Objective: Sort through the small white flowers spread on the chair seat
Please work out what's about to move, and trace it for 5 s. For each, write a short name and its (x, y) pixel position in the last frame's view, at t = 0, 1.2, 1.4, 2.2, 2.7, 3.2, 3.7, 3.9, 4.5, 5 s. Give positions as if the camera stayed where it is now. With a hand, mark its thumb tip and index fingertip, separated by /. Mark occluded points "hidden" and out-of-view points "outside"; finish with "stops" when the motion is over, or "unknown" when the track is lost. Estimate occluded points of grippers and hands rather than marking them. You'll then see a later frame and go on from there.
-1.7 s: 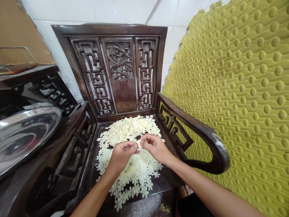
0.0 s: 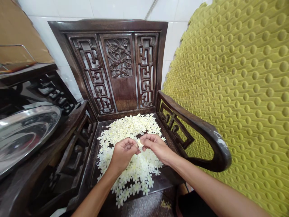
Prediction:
small white flower: (140, 144) (142, 138) (142, 137) (138, 141) (138, 142) (138, 143) (141, 139) (141, 139) (138, 143) (142, 138)
left hand: (138, 145)/(137, 146) (135, 141)/(134, 143) (134, 140)/(132, 140) (137, 144)/(139, 144) (135, 144)/(137, 147) (136, 145)/(137, 148) (134, 140)/(134, 145) (134, 141)/(134, 146) (136, 144)/(136, 146) (133, 142)/(134, 145)
right hand: (140, 141)/(140, 143) (143, 135)/(144, 140) (144, 133)/(145, 138) (139, 141)/(140, 145) (139, 140)/(141, 146) (140, 140)/(142, 145) (143, 136)/(144, 141) (143, 136)/(144, 141) (139, 140)/(141, 146) (144, 136)/(144, 140)

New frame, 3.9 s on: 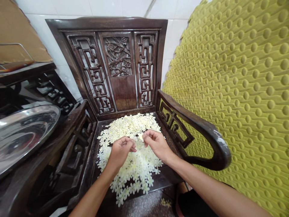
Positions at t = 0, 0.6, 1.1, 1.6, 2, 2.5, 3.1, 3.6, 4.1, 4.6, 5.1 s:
right hand: (143, 136)/(144, 140) (139, 139)/(141, 145) (143, 136)/(144, 140) (139, 140)/(141, 144) (139, 142)/(139, 145) (139, 143)/(139, 144) (139, 142)/(139, 143) (138, 142)/(139, 143) (139, 142)/(140, 144) (140, 140)/(140, 143) (141, 137)/(143, 140)

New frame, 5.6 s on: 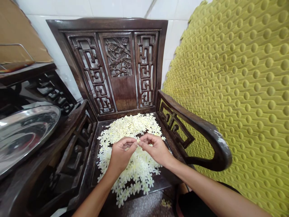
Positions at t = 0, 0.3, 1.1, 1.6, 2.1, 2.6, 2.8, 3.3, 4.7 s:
left hand: (138, 143)/(138, 142) (138, 143)/(138, 142) (138, 143)/(138, 140) (136, 143)/(136, 142) (140, 143)/(139, 142) (137, 141)/(139, 145) (137, 140)/(138, 144) (138, 140)/(139, 144) (141, 143)/(145, 152)
right hand: (139, 143)/(139, 143) (139, 142)/(138, 143) (139, 141)/(139, 144) (138, 143)/(138, 142) (141, 142)/(140, 144) (137, 144)/(137, 141) (139, 142)/(139, 145) (139, 143)/(139, 147) (142, 141)/(146, 154)

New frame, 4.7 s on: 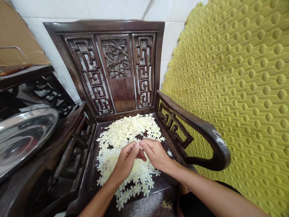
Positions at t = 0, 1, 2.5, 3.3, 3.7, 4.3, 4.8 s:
left hand: (140, 145)/(144, 154) (139, 144)/(140, 157) (133, 141)/(136, 154) (136, 143)/(140, 152) (136, 145)/(138, 154) (136, 147)/(138, 154) (138, 144)/(139, 143)
right hand: (141, 142)/(145, 156) (139, 148)/(144, 154) (138, 147)/(139, 145) (138, 148)/(142, 147) (138, 145)/(141, 146) (140, 143)/(141, 146) (141, 142)/(141, 147)

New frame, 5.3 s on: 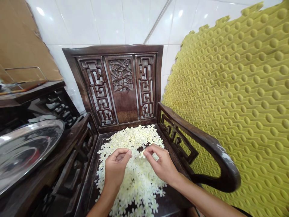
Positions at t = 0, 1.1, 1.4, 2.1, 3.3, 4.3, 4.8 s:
small white flower: (143, 154) (140, 161) (141, 159) (140, 159) (140, 160) (140, 161) (141, 158)
left hand: (131, 152)/(130, 152) (139, 159)/(139, 162) (139, 158)/(140, 159) (135, 155)/(135, 158) (140, 158)/(139, 160) (139, 157)/(139, 161) (136, 155)/(137, 156)
right hand: (146, 153)/(146, 157) (143, 159)/(142, 164) (144, 158)/(144, 163) (144, 157)/(144, 161) (144, 159)/(143, 162) (145, 159)/(143, 161) (146, 159)/(145, 161)

